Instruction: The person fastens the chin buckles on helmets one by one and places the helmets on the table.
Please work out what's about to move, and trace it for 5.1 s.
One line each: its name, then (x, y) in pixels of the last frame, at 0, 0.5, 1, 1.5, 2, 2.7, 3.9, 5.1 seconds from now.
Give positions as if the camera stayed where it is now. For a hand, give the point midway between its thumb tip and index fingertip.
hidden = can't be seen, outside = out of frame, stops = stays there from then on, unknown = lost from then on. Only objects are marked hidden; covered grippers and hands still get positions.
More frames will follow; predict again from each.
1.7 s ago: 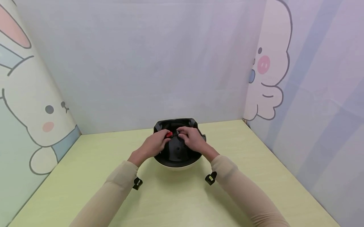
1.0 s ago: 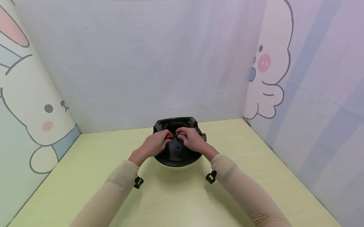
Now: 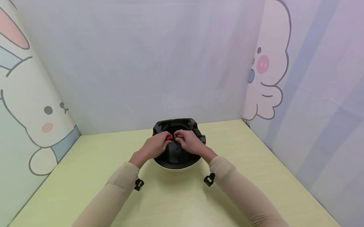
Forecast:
left hand: (170, 141) (170, 140) (169, 138) (162, 135) (154, 134) (156, 137) stops
right hand: (174, 138) (175, 136) (176, 134) (183, 129) (189, 131) (192, 133) (194, 133) (196, 134)

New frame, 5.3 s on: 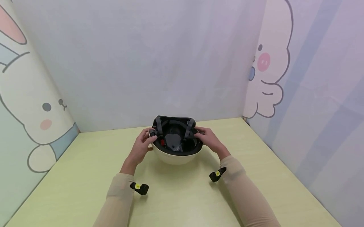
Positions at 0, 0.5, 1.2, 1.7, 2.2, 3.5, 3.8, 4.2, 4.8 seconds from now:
left hand: (154, 134) (152, 133) (152, 132) (152, 133) (150, 132) (146, 127) (150, 130) stops
right hand: (195, 131) (181, 137) (180, 150) (176, 161) (170, 164) (172, 164) (173, 164) (173, 164) (171, 156)

